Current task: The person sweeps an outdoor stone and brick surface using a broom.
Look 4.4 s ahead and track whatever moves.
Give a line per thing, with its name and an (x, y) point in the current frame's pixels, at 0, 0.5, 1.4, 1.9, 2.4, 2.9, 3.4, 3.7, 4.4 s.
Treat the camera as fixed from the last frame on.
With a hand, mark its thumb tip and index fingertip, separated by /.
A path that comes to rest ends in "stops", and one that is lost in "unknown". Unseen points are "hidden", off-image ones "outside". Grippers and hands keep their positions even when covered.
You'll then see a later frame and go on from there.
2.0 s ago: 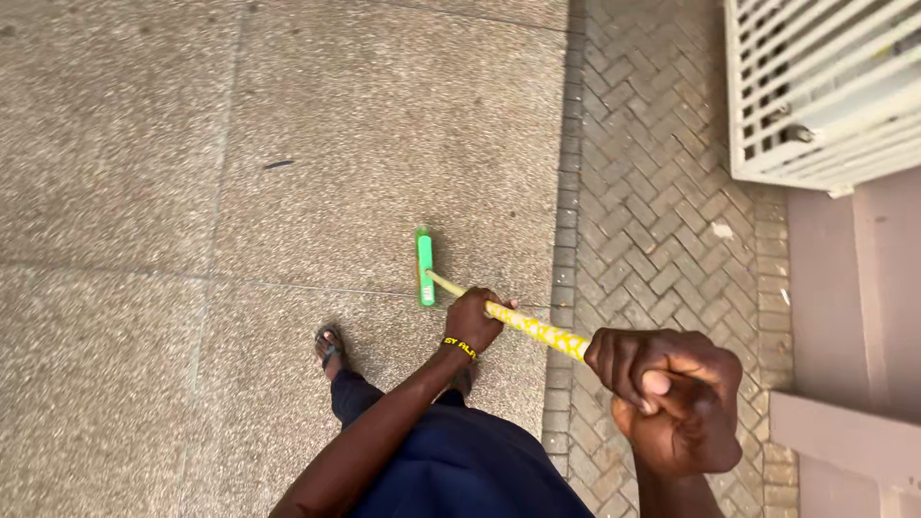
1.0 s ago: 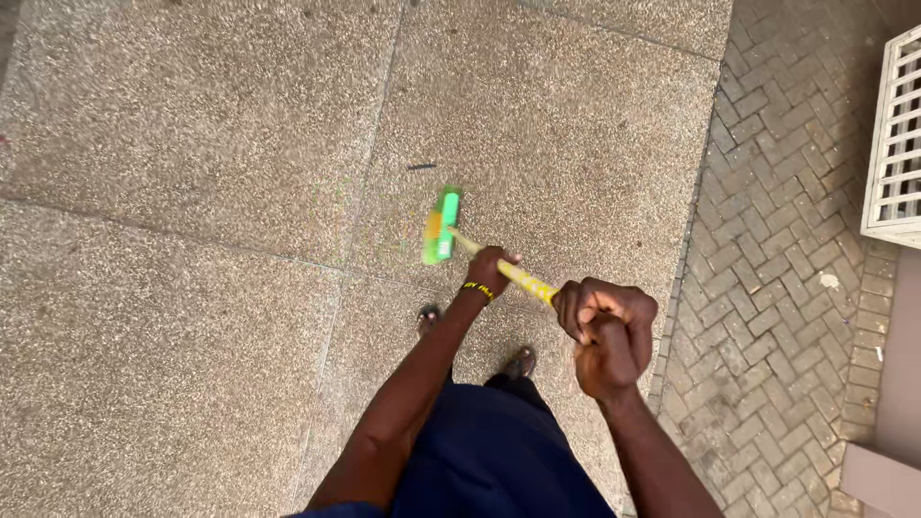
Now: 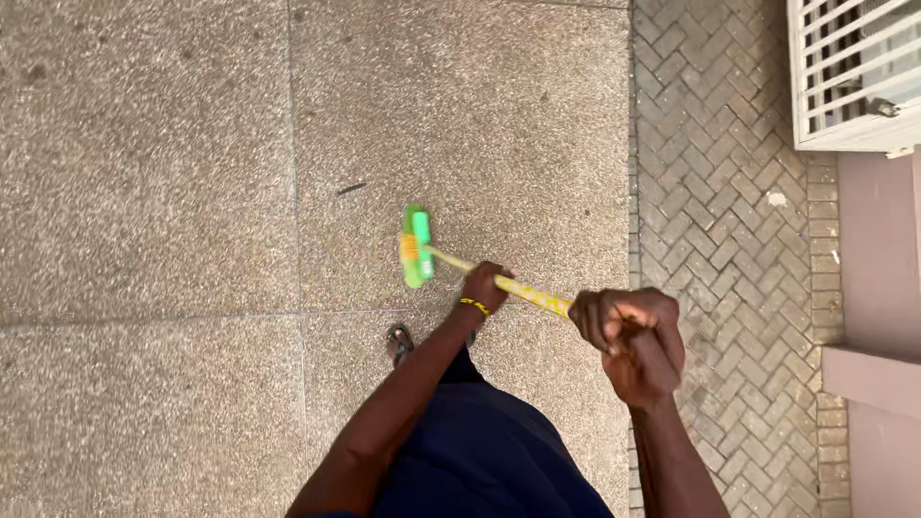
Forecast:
green broom with yellow patterned handle: (508, 285) (483, 259) (527, 252) (484, 264) (557, 249) (572, 268) (622, 288) (535, 268) (732, 298)
left hand: (509, 281)/(513, 276) (479, 263)/(470, 266) (531, 262)/(520, 265) (488, 273)/(483, 274) (550, 268)/(550, 264) (557, 285)/(555, 282) (585, 305)/(578, 299) (505, 279)/(488, 285) (697, 314)/(680, 312)
right hand: (619, 336)/(625, 349) (637, 286)/(633, 306) (692, 279)/(687, 306) (631, 280)/(617, 302) (754, 310)/(725, 332) (722, 301)/(713, 321) (887, 361)/(856, 382) (733, 270)/(715, 287) outside

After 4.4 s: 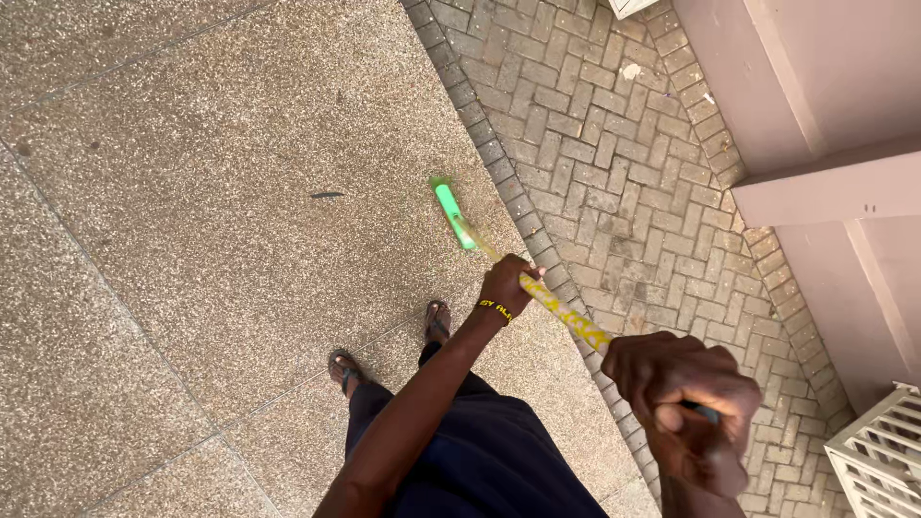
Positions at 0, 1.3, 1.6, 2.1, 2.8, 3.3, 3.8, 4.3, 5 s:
green broom with yellow patterned handle: (532, 286) (483, 270) (334, 298) (433, 238) (377, 243) (509, 185) (416, 223) (533, 194) (518, 198)
left hand: (546, 274)/(531, 278) (486, 280)/(466, 255) (339, 300)/(323, 291) (452, 225)/(445, 228) (387, 238)/(384, 241) (525, 180)/(512, 182) (416, 222)/(406, 238) (537, 199)/(522, 204) (512, 210)/(507, 206)
right hand: (669, 422)/(678, 424) (685, 331)/(670, 353) (460, 266)/(455, 293) (509, 275)/(513, 295) (494, 216)/(477, 251) (557, 245)/(568, 252) (563, 188)/(538, 216) (619, 225)/(629, 242) (619, 224)/(620, 241)

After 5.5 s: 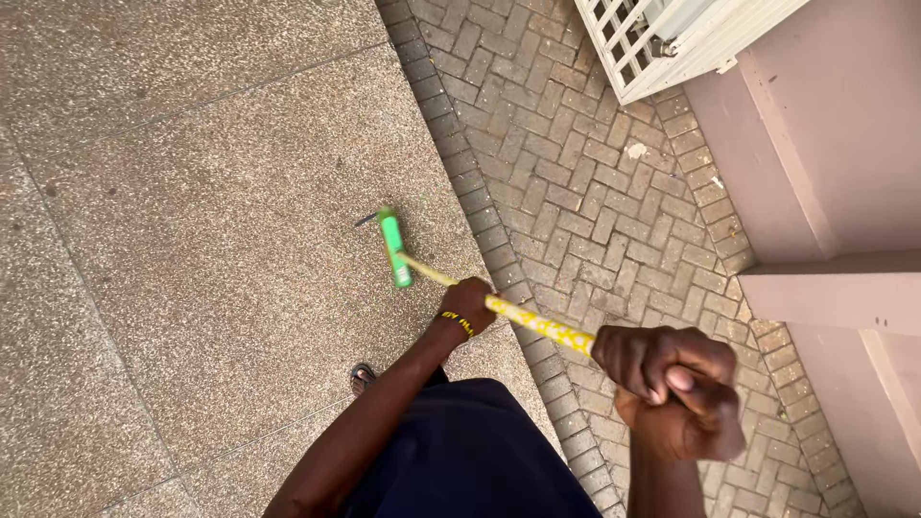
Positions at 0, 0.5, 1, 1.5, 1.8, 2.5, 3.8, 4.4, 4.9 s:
green broom with yellow patterned handle: (499, 305) (512, 319) (385, 351) (223, 432) (200, 399) (177, 344) (222, 261) (189, 302) (230, 250)
left hand: (497, 304)/(487, 308) (529, 311)/(523, 308) (432, 336)/(418, 323) (291, 374)/(286, 378) (256, 349)/(247, 369) (246, 314)/(245, 315) (315, 249)/(310, 255) (255, 285)/(251, 295) (315, 249)/(310, 251)
right hand: (684, 386)/(665, 397) (588, 430)/(597, 431) (560, 426)/(533, 466) outside/(374, 511) (396, 410)/(374, 438) (142, 367)/(156, 389) (15, 334)/(95, 354) (112, 342)/(140, 358) (43, 311)/(110, 341)

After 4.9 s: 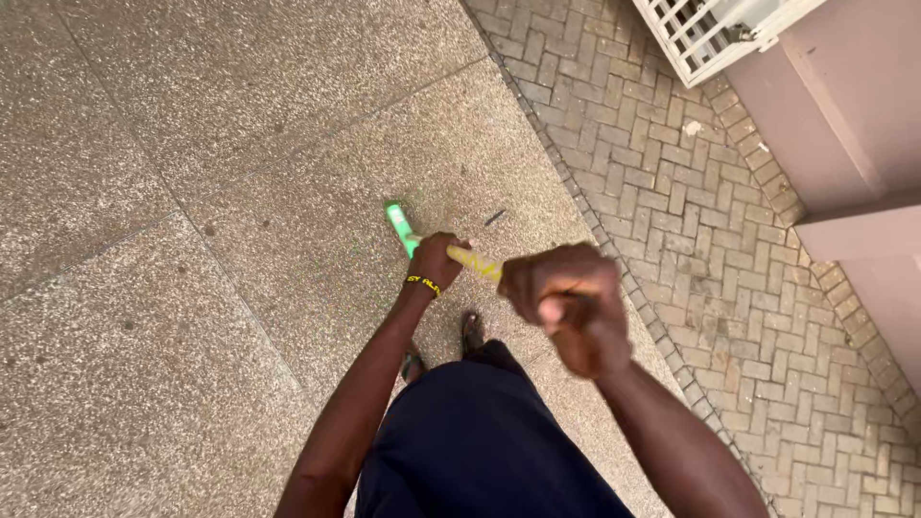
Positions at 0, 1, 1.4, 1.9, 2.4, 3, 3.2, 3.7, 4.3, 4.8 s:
green broom with yellow patterned handle: (460, 255) (515, 249) (481, 270) (552, 263) (485, 246) (614, 206) (583, 206) (593, 204) (485, 222) (265, 309)
left hand: (465, 251)/(458, 253) (509, 246)/(505, 248) (462, 271)/(456, 279) (537, 267)/(535, 259) (463, 255)/(456, 254) (579, 205)/(574, 212) (547, 215)/(534, 228) (570, 215)/(560, 209) (481, 207)/(465, 225) (271, 274)/(255, 282)
right hand: (543, 304)/(555, 327) (572, 302)/(583, 316) (609, 242)/(575, 252) (600, 332)/(606, 336) (605, 218)/(604, 244) (746, 235)/(747, 241) (768, 201)/(762, 220) (701, 229)/(708, 226) (630, 223)/(635, 238) (341, 300)/(348, 312)

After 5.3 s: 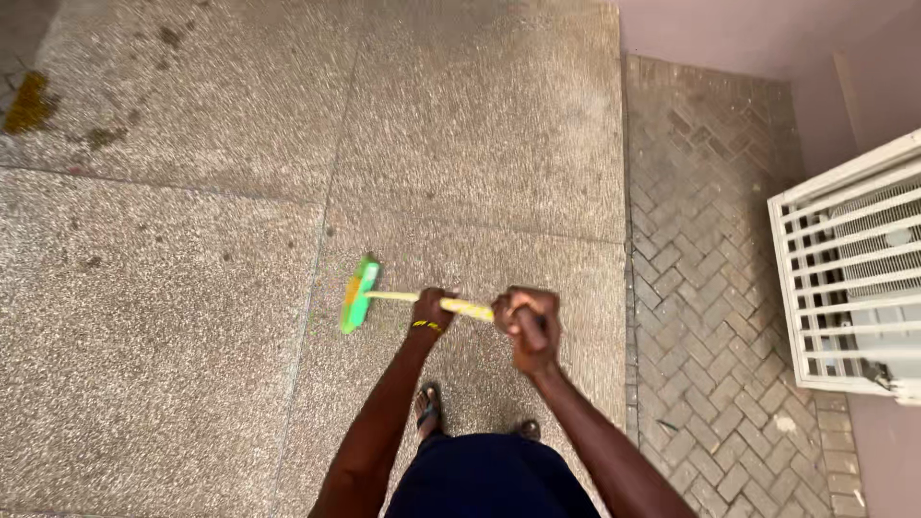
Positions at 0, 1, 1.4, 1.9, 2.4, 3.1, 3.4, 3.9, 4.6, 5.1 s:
green broom with yellow patterned handle: (452, 305) (449, 278) (571, 286) (515, 275) (634, 301) (594, 301) (657, 310) (594, 268) (706, 257) (657, 279)
left hand: (458, 301)/(456, 295) (451, 267)/(447, 272) (572, 298)/(567, 291) (498, 276)/(489, 286) (623, 313)/(607, 319) (574, 320)/(572, 316) (645, 330)/(628, 332) (560, 291)/(556, 291) (665, 292)/(659, 289) (618, 304)/(616, 302)
right hand: (517, 309)/(517, 330) (515, 262)/(507, 274) (608, 274)/(617, 290) (646, 253)/(634, 278) (711, 286)/(718, 304) (722, 291)/(709, 297) (720, 298)/(741, 315) (749, 246)/(735, 273) (855, 230)/(846, 257) (798, 267)/(796, 288)

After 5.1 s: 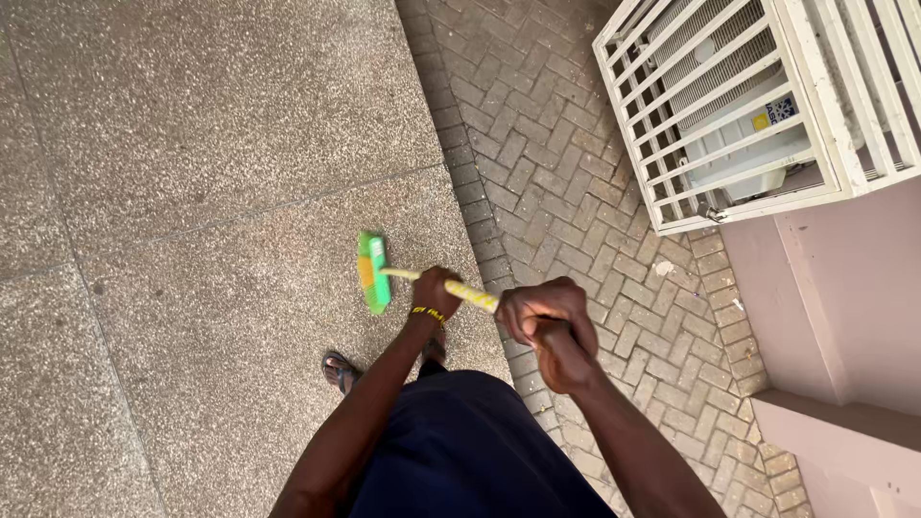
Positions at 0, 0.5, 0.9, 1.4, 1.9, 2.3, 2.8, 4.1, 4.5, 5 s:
green broom with yellow patterned handle: (456, 289) (488, 300) (325, 332) (108, 355) (41, 334) (196, 288) (7, 343) (127, 327) (281, 260) (226, 280)
left hand: (462, 286)/(460, 284) (509, 291)/(497, 295) (379, 321)/(364, 307) (187, 338)/(180, 324) (127, 306)/(118, 317) (295, 272)/(286, 274) (114, 340)/(90, 325) (205, 317)/(196, 322) (365, 260)/(358, 257) (285, 287)/(283, 287)
right hand: (527, 326)/(539, 342) (527, 416)/(544, 392) (352, 397)/(393, 400) (114, 390)/(147, 403) (14, 349)/(35, 365) (28, 340)/(67, 358) (36, 296)/(42, 327) (90, 318)/(108, 350) (138, 285)/(200, 310) (207, 229)/(217, 277)

